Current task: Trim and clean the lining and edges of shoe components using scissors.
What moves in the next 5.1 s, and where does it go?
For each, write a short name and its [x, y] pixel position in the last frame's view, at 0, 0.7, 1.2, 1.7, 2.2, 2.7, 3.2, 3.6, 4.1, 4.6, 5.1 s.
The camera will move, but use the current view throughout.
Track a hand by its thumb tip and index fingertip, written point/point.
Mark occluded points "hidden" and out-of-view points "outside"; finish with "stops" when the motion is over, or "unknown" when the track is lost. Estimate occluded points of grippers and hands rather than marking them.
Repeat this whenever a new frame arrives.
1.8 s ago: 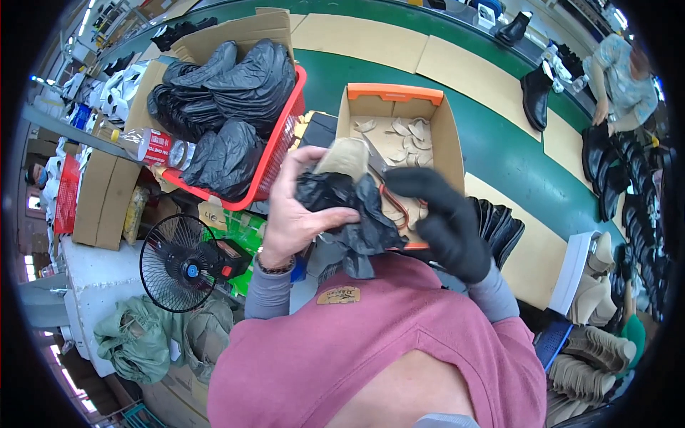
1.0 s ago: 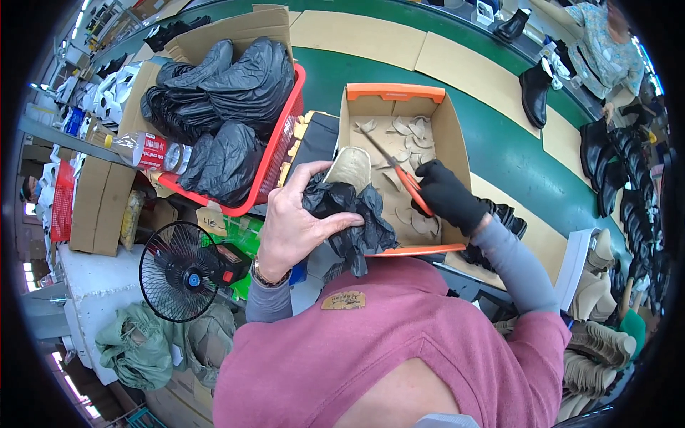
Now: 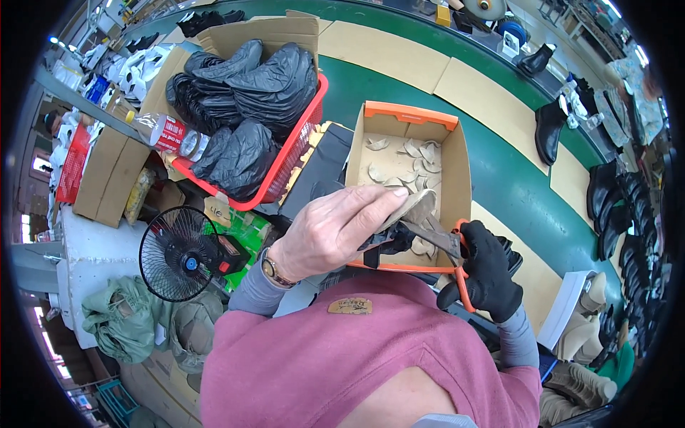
orange-handled scissors: [449, 248] [449, 241] [450, 238] [450, 240] [449, 241] [449, 237] [445, 242] [445, 240] [442, 240] [440, 240] [434, 239]
beige insoles in black plastic wrap: [391, 223] [386, 230] [393, 227] [388, 230] [387, 230] [384, 229] [383, 233] [382, 234] [381, 237] [382, 248] [375, 255]
left hand: [386, 237]/[401, 193] [386, 246]/[390, 191] [396, 244]/[394, 185] [394, 244]/[392, 187] [392, 247]/[390, 187] [391, 247]/[389, 185] [390, 250]/[386, 189] [386, 254]/[382, 191] [389, 252]/[385, 191] [384, 269]/[390, 203] [379, 267]/[385, 202]
right hand: [433, 300]/[460, 232] [453, 291]/[450, 244] [452, 282]/[460, 258] [445, 281]/[459, 253] [450, 276]/[456, 260] [442, 281]/[453, 253] [430, 288]/[451, 255] [428, 282]/[452, 256] [430, 287]/[446, 261] [441, 290]/[442, 258] [420, 285]/[438, 259]

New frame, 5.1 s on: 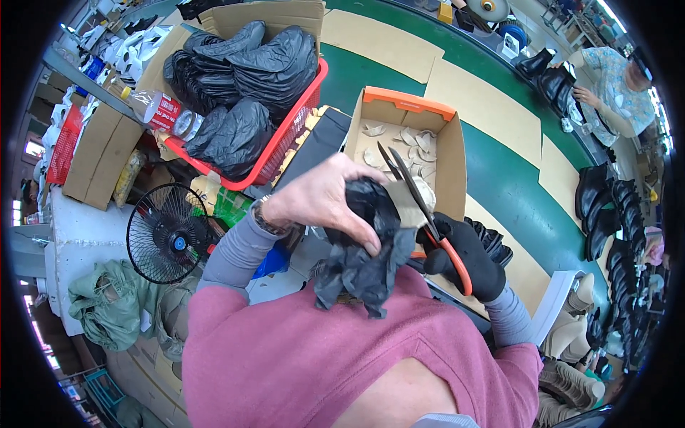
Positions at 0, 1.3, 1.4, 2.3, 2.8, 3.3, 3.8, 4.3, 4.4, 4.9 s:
orange-handled scissors: [431, 223] hidden hidden [396, 203] stops
beige insoles in black plastic wrap: [372, 235] [400, 220] [398, 212] [405, 179] [404, 213] [388, 204] [381, 171] [406, 168] [385, 147] [371, 134]
left hand: [376, 248]/[384, 183] [394, 244]/[412, 132] [393, 212]/[409, 136] [370, 178]/[405, 149] [399, 217]/[401, 156] [369, 158]/[383, 134] [385, 168]/[380, 144] [369, 165]/[372, 141] [355, 169]/[337, 116] [355, 166]/[309, 113]
right hand: [416, 268]/[433, 245] [419, 184]/[416, 188] [442, 162]/[437, 165] [410, 206]/[411, 177] [426, 183]/[424, 158] [432, 215]/[433, 146] [407, 198]/[409, 154] [417, 190]/[402, 180] [413, 193]/[407, 153] [413, 155]/[412, 124]

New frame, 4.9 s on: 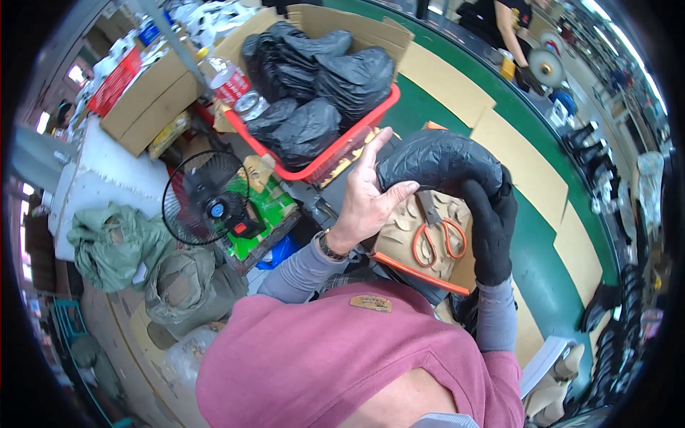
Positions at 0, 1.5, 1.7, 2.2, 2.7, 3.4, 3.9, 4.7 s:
beige insoles in black plastic wrap: [439, 163] [310, 122] [310, 124] stops
beige insoles in black plastic wrap: hidden [498, 317] [498, 317] [498, 317] [498, 315] [495, 316] [511, 353] [525, 217]
left hand: [418, 186]/[389, 130] [307, 142]/[288, 105] [375, 127]/[366, 84] [507, 273]/[542, 260] [482, 291]/[492, 297] [489, 296]/[497, 306] [490, 303]/[508, 311] [501, 219]/[525, 200]
right hand: [465, 191]/[470, 164] [549, 239]/[559, 229] [532, 305]/[538, 306] [486, 313]/[501, 311] [485, 312]/[497, 312] [484, 315]/[493, 316] [510, 350]/[513, 347] [518, 225]/[538, 216]

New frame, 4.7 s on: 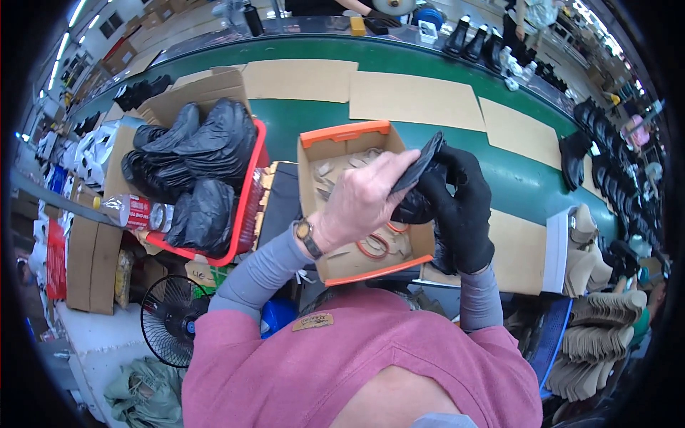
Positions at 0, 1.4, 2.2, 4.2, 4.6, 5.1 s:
beige insoles in black plastic wrap: [417, 180] [389, 198] [401, 194] [391, 192] [391, 209] [398, 215]
left hand: [407, 184]/[417, 153] [365, 221]/[379, 177] [375, 218]/[386, 179] [364, 218]/[368, 176] [364, 210]/[365, 181] [358, 224]/[377, 188]
right hand: [428, 177]/[443, 155] [393, 187]/[399, 165] [394, 195]/[404, 165] [403, 208]/[405, 192] [412, 225]/[419, 214] [408, 210]/[412, 173]

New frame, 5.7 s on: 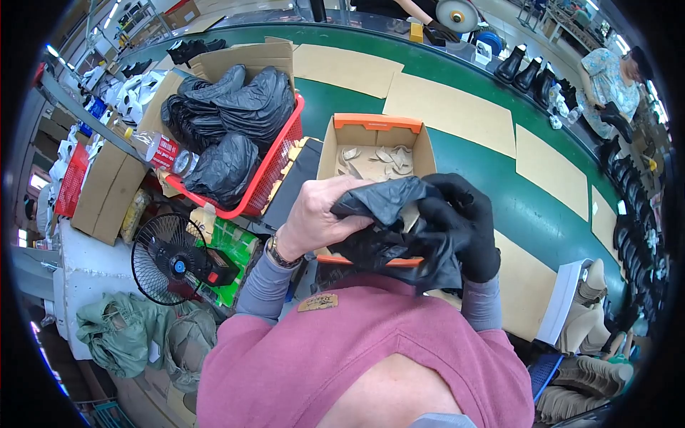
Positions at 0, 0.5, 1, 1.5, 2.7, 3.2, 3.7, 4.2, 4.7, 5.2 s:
orange-handled scissors: [376, 222] [376, 222] hidden hidden [449, 185] [427, 226] [419, 226] [419, 228] [416, 229] [412, 230]
beige insoles in black plastic wrap: [394, 223] [399, 231] [385, 202] [357, 188] [347, 210] [350, 203] [355, 220] [355, 223] stops
left hand: [367, 216]/[376, 186] [372, 229]/[372, 199] [358, 198]/[358, 171] [372, 214]/[359, 162] [327, 223]/[334, 222] [320, 217]/[325, 197] [321, 220]/[336, 197] [323, 223]/[337, 199] [327, 224]/[335, 196] [332, 235]/[338, 204]
right hand: [430, 206]/[426, 180] [427, 189]/[421, 187] [422, 213]/[420, 167] [365, 228]/[382, 167] [433, 230]/[432, 218] [423, 278]/[437, 238] [427, 289]/[427, 244] [419, 278]/[429, 245] [414, 275]/[426, 254] [412, 281]/[419, 240]

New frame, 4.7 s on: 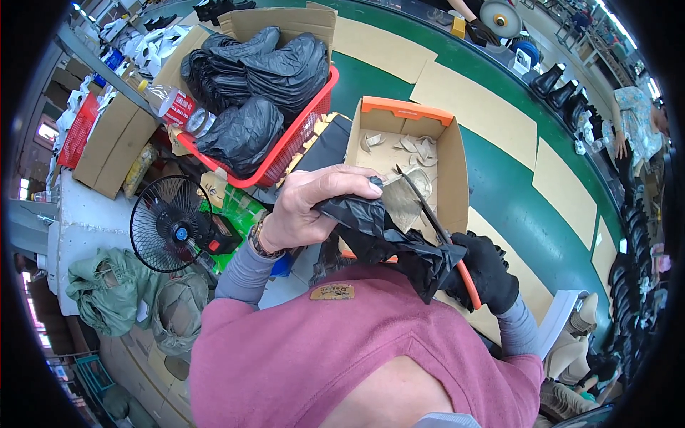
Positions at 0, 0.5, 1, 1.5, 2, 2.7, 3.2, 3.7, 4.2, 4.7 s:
orange-handled scissors: [442, 233] [440, 234] [439, 235] [438, 230] [436, 231] [430, 226] [428, 221] [417, 240] hidden hidden
beige insoles in black plastic wrap: [391, 223] [391, 228] [389, 229] [389, 228] [389, 232] [386, 232] [377, 217] [394, 201] [416, 216] [388, 200]
left hand: [358, 217]/[376, 190] [362, 230]/[379, 199] [355, 219]/[374, 194] [353, 216]/[377, 191] [356, 216]/[378, 195] [359, 217]/[372, 185] [364, 212]/[373, 174] [372, 198]/[366, 152] [373, 212]/[379, 156] [358, 187]/[394, 152]
right hand: [433, 281]/[447, 259] [433, 288]/[442, 244] [432, 275]/[440, 255] [432, 275]/[433, 240] [427, 263]/[440, 248] [418, 272]/[430, 249] [423, 269]/[422, 254] [407, 224]/[405, 203] [437, 193]/[426, 180] [414, 264]/[402, 229]

